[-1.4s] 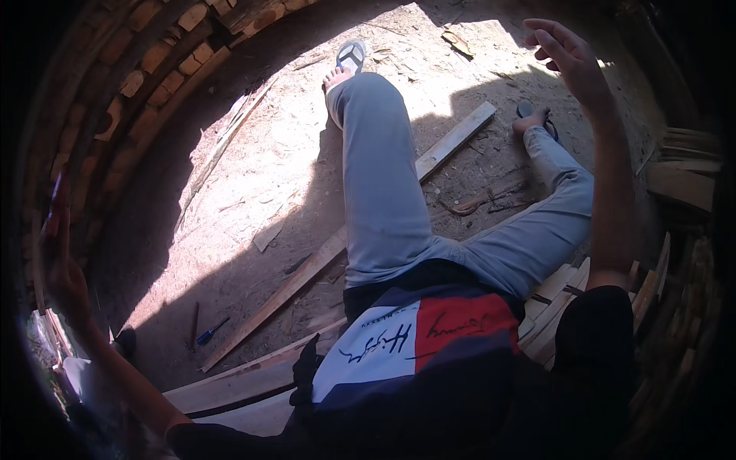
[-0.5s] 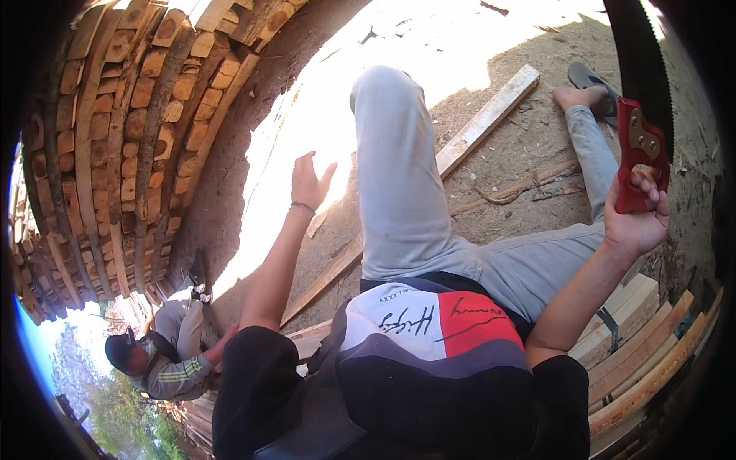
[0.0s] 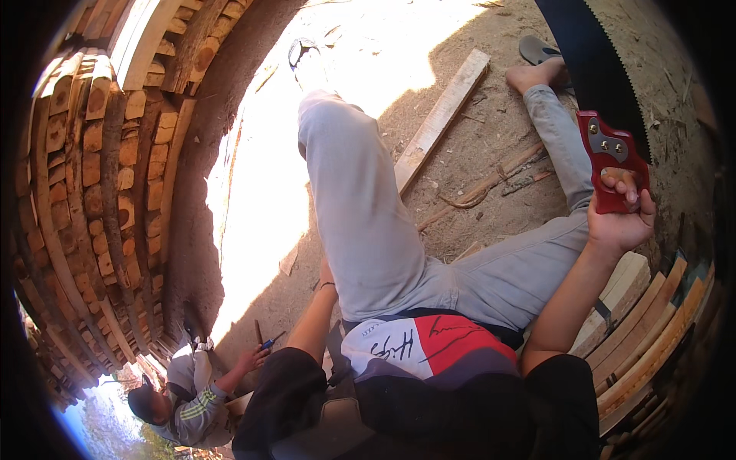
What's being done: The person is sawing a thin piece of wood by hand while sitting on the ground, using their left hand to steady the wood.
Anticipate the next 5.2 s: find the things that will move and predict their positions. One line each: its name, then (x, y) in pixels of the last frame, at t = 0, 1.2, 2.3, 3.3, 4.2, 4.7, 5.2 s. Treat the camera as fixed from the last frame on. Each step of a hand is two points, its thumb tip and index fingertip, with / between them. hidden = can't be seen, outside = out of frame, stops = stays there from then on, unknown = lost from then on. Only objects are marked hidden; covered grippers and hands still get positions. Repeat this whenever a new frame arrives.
hand saw with red handle: (604, 98) (568, 76) (517, 120) (476, 164) (470, 152) (338, 145) (374, 166)
long thin wooden plank: (400, 178) (404, 110) (411, 76) (366, 111) stops
left hand: (362, 266)/(343, 248) (373, 198)/(363, 171) (328, 223)/(350, 225) (324, 212)/(320, 210) (472, 203)/(455, 211) (376, 190)/(413, 178) (413, 186)/(427, 179)
right hand: (647, 197)/(638, 186) (616, 156)/(606, 146) (578, 182)/(568, 172) (491, 198)/(500, 201) (495, 170)/(496, 174) (424, 200)/(424, 178) (407, 198)/(413, 187)

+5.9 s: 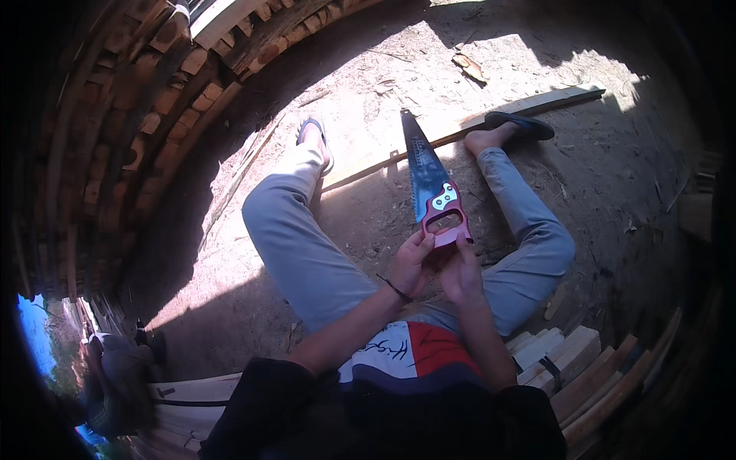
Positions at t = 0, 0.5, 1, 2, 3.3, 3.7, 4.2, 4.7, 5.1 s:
hand saw with red handle: (430, 184) (454, 173) (439, 176) (406, 209) (411, 217) (428, 204) (440, 223) (423, 223) (424, 223)
long thin wooden plank: (446, 136) (446, 136) (409, 159) (424, 160) (421, 156) (427, 156) (427, 154) (434, 144) (434, 158)
left hand: (428, 235)/(440, 226) (403, 218)/(417, 226) (363, 183)/(347, 186) (369, 199)/(354, 194) (352, 195)/(349, 190) (360, 199)/(351, 193) (358, 197)/(347, 191) (355, 180)/(354, 175) (359, 188)/(357, 184)
right hand: (458, 236)/(445, 231) (484, 217)/(482, 216) (467, 223)/(467, 221) (422, 238)/(432, 252) (434, 248)/(435, 257) (462, 241)/(461, 257) (459, 258)/(457, 271) (442, 267)/(442, 279) (444, 266)/(444, 275)

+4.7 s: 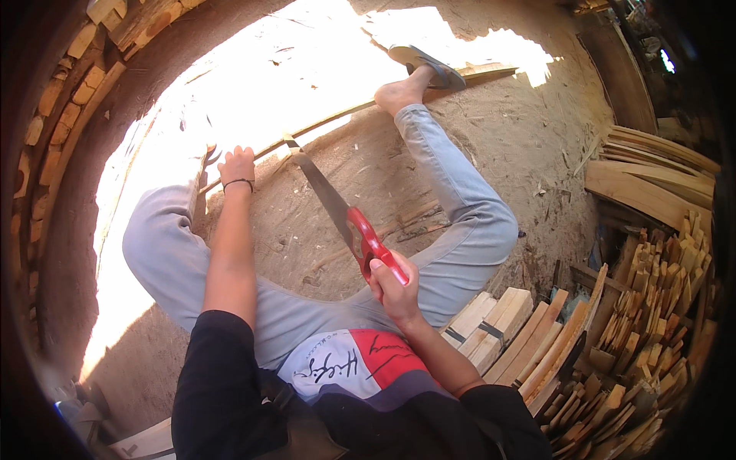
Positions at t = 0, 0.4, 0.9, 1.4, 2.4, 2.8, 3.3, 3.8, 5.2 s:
hand saw with red handle: (343, 214) (342, 212) (338, 188) (320, 204) (327, 221) (306, 185) (317, 194) (322, 198) (315, 200)
long thin wooden plank: (333, 117) (332, 132) (328, 137) (321, 145) stops
left hand: (247, 165)/(246, 160) (252, 173)/(249, 170) (267, 183)/(260, 183) (281, 201)/(267, 198) (262, 192)/(257, 187) stops
right hand: (374, 261)/(374, 273) (374, 259)/(374, 267) (378, 233)/(375, 242) (352, 238)/(360, 251) (357, 263)/(367, 273) (329, 211)/(338, 225) (344, 225)/(350, 240) (351, 227)/(357, 244) (342, 231)/(350, 246)

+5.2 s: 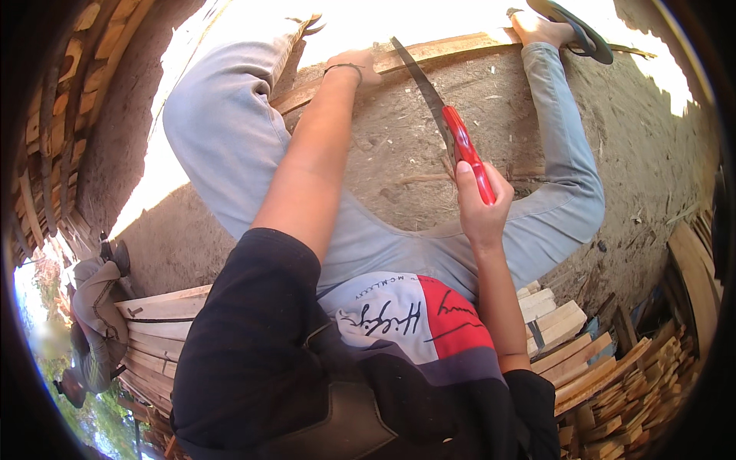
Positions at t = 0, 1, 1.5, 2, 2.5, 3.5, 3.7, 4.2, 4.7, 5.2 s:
hand saw with red handle: (442, 110) (435, 92) (439, 103) (443, 108) (442, 111) (446, 119) (449, 121) (439, 108) (446, 107) (435, 95)
right hand: (460, 162)/(462, 183) (456, 147)/(462, 168) (465, 154)/(467, 176) (471, 159)/(471, 179) (466, 164)/(468, 184) (471, 179)/(470, 200) (473, 179)/(471, 199) (463, 159)/(464, 180) (473, 158)/(472, 178) (455, 145)/(455, 165)

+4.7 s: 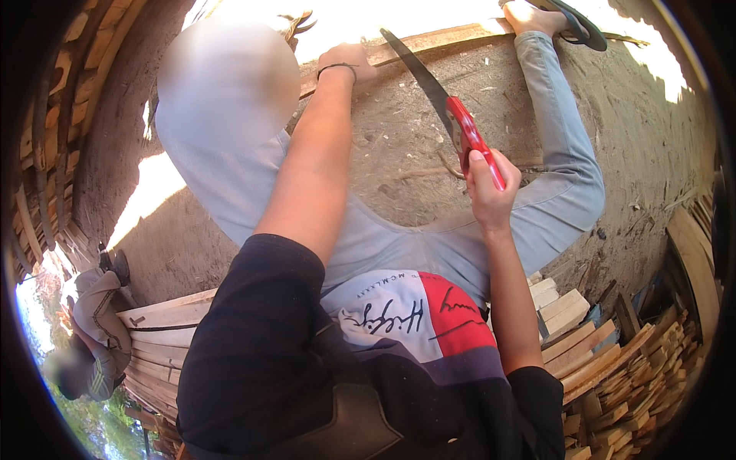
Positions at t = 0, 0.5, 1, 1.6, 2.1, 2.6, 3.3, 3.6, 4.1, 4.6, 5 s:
hand saw with red handle: (443, 101) (431, 90) (426, 97) (435, 101) (442, 108) (448, 104) (465, 121) (445, 102) (453, 111) (464, 117) (627, 145)
long thin wooden plank: (440, 38) (447, 40) (436, 43) (443, 41) (442, 44) (442, 42) (438, 41) (439, 43) (442, 45) (438, 40) (423, 53)
left hand: (364, 70)/(357, 65) (366, 72)/(360, 67) (366, 75)/(356, 68) (367, 76)/(359, 73) (370, 77)/(361, 72) (367, 73)/(361, 70) (368, 74)/(359, 70) (369, 76)/(360, 72) (369, 78)/(361, 75) (367, 73)/(358, 68) (371, 90)/(360, 78)
right hand: (471, 152)/(471, 172) (453, 139)/(454, 160) (443, 158)/(455, 181) (463, 157)/(465, 177) (470, 162)/(470, 181) (480, 157)/(478, 178) (501, 182)/(496, 204) (477, 152)/(475, 173) (488, 164)/(487, 184) (501, 170)/(499, 193) (631, 265)/(609, 260)

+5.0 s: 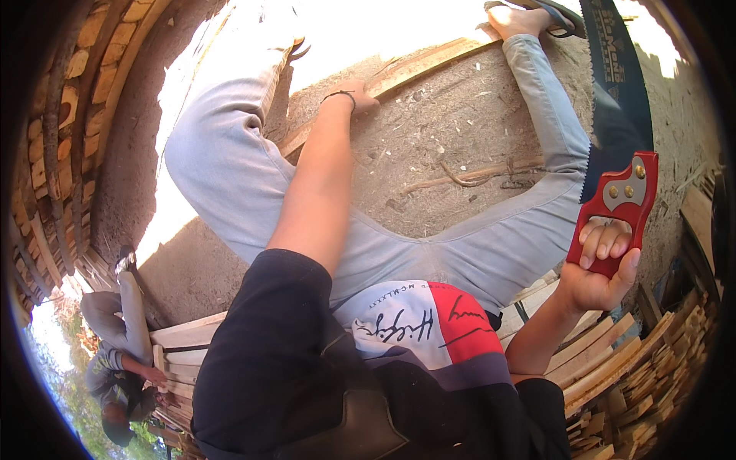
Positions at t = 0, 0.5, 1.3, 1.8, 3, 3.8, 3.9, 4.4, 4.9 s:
hand saw with red handle: (621, 132) (598, 179) (452, 120) (432, 99) (430, 104) (424, 89) (426, 91) (426, 82) (418, 77)
long thin wooden plank: (420, 66) (446, 76) (442, 46) (444, 45) hidden (445, 49) stops
left hand: (373, 107)/(362, 96) (402, 120)/(391, 124) (360, 79)/(358, 69) (364, 82)/(356, 70) unknown
right hand: (637, 255)/(615, 252) (610, 287)/(592, 291) (491, 196)/(485, 204) (459, 149)/(462, 166) (452, 153)/(460, 173) (450, 127)/(455, 148) (456, 131)/(460, 154) (456, 123)/(458, 144) (446, 114)/(450, 136)

